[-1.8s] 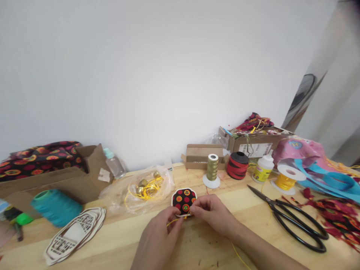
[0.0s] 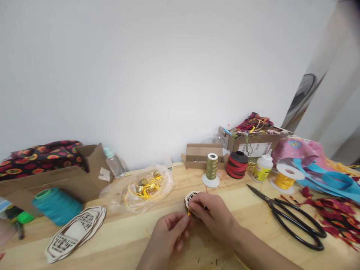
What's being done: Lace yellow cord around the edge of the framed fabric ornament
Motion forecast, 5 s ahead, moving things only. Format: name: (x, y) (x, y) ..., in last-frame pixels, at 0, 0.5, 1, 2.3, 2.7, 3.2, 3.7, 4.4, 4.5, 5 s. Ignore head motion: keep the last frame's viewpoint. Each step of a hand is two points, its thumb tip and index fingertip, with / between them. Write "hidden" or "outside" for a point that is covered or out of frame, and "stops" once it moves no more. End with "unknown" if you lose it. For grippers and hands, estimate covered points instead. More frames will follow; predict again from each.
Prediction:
left hand: (191, 215)/(192, 225) (191, 220)/(195, 226) (192, 219)/(187, 235) (190, 220)/(191, 223) (189, 220)/(188, 219) (190, 218)/(193, 221) (189, 216)/(192, 222) (190, 214)/(192, 220) (190, 214)/(191, 216) (187, 216)/(189, 216)
right hand: (193, 204)/(192, 213) (193, 206)/(193, 214) (193, 205)/(193, 213) (194, 201)/(195, 208) (196, 198)/(196, 205) (195, 200)/(195, 207) (195, 212)/(185, 211) (191, 215)/(194, 222) stops

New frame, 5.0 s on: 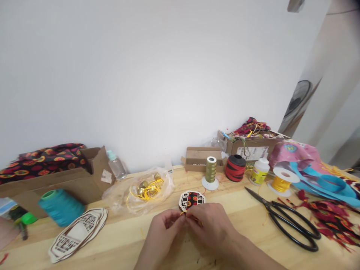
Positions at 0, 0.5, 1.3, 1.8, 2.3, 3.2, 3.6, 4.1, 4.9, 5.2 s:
wood-framed fabric ornament: (192, 202) (190, 201) (189, 203) (189, 210) (190, 211) (189, 208) (190, 208) (190, 208) (191, 205) (191, 205)
length of yellow cord: (183, 214) (183, 213) (184, 214) (188, 223) (199, 229) (186, 234) (188, 228) (188, 226) (189, 220) (190, 219)
left hand: (187, 217)/(189, 218) (187, 215)/(185, 218) (187, 218)/(184, 215) (188, 221)/(185, 219) (185, 225)/(185, 219) (186, 227)/(185, 246) (189, 230)/(188, 241) (193, 228)/(195, 230) (191, 223)/(192, 223) (192, 224)/(193, 225)
right hand: (192, 218)/(191, 224) (191, 217)/(190, 223) (194, 218)/(190, 223) (212, 227)/(216, 228) unknown

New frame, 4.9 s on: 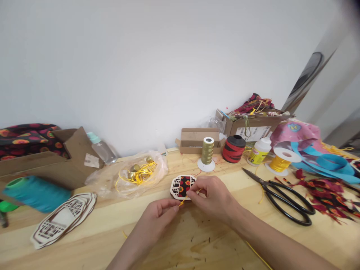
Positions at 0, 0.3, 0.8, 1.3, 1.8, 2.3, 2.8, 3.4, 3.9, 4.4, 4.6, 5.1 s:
wood-framed fabric ornament: (184, 187) (184, 188) (184, 189) (182, 189) (182, 189) (183, 190) (184, 191) (183, 190) (185, 182) (176, 188) (179, 185) (180, 177)
left hand: (184, 206)/(186, 205) (184, 207)/(187, 207) (186, 208)/(186, 218) (185, 205)/(185, 216) (185, 201)/(182, 220) (185, 205)/(187, 214) (188, 208)/(189, 218) (188, 209)/(192, 208) (183, 204)/(188, 198) (183, 202)/(186, 199) (181, 202)/(187, 198) (180, 197)/(182, 202)
right hand: (191, 192)/(190, 197) (188, 190)/(188, 197) (182, 195)/(183, 204) (183, 191)/(186, 200) (182, 199)/(185, 207) (184, 189)/(187, 198) (183, 190)/(186, 199) (185, 193)/(190, 204) (188, 216)/(191, 225) (186, 187)/(187, 198) (184, 195)/(185, 200) (184, 186)/(196, 202)

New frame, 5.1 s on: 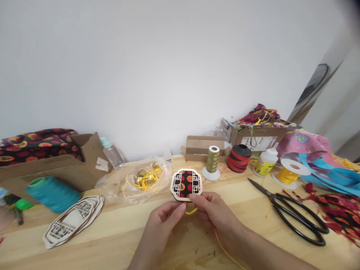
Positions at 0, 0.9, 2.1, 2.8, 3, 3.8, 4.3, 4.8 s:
wood-framed fabric ornament: (186, 184) (188, 180) (186, 183) (189, 179) (189, 179) (190, 190) (189, 192) (189, 193)
length of yellow cord: (190, 212) (189, 210) (186, 210) (189, 206) (188, 204) (188, 203) (190, 206) (190, 207)
left hand: (187, 205)/(188, 210) (187, 206)/(189, 202) (183, 204)/(183, 208) (187, 204)/(188, 200) (186, 203)/(188, 203) (189, 205)/(192, 210) (193, 211)/(195, 216) (194, 212)/(195, 221)
right hand: (191, 194)/(202, 211) (192, 191)/(200, 209) (189, 195)/(200, 214) (192, 191)/(199, 208) (192, 191)/(199, 209) (192, 200)/(201, 217) (193, 196)/(196, 209) (193, 193)/(191, 204)

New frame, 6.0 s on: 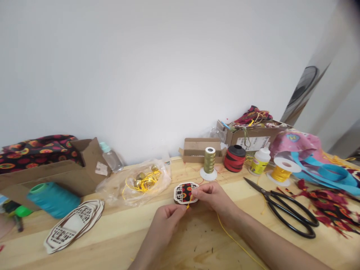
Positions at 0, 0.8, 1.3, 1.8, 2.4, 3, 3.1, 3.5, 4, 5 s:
length of yellow cord: (188, 205) (189, 205) (185, 210) (185, 207) (184, 204) (186, 211) (186, 211) (201, 215) (214, 216) (190, 210)
left hand: (190, 202)/(189, 218) (189, 206)/(190, 215) (188, 212)/(185, 220) (188, 204)/(188, 221) (185, 205)/(187, 207) (189, 211)/(184, 201) (189, 210)/(184, 200) (189, 211)/(183, 204) (189, 210)/(185, 205) (190, 215)/(194, 220)
right hand: (192, 191)/(191, 200) (196, 186)/(197, 199) (191, 211)/(180, 209) (190, 208)/(186, 214) (189, 208)/(185, 209) (187, 207)/(185, 213) (187, 207)/(185, 213) (234, 220)/(238, 226) outside (198, 199)/(199, 203)

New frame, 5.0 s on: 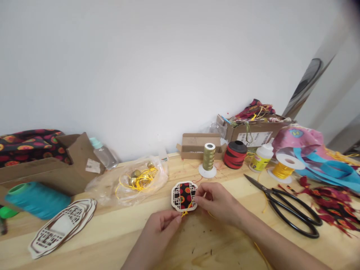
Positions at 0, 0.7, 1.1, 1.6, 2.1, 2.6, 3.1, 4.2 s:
left hand: (187, 216)/(191, 220) (185, 212)/(189, 217) (187, 213)/(192, 216) (186, 212)/(188, 220) (189, 210)/(191, 225) (188, 215)/(185, 230) (188, 212)/(188, 228) (186, 209)/(195, 211)
right hand: (196, 198)/(197, 203) (191, 192)/(193, 199) (192, 191)/(193, 198) (192, 189)/(194, 197) (189, 195)/(192, 200) (191, 190)/(192, 197) (191, 192)/(193, 198) (187, 198)/(189, 217)

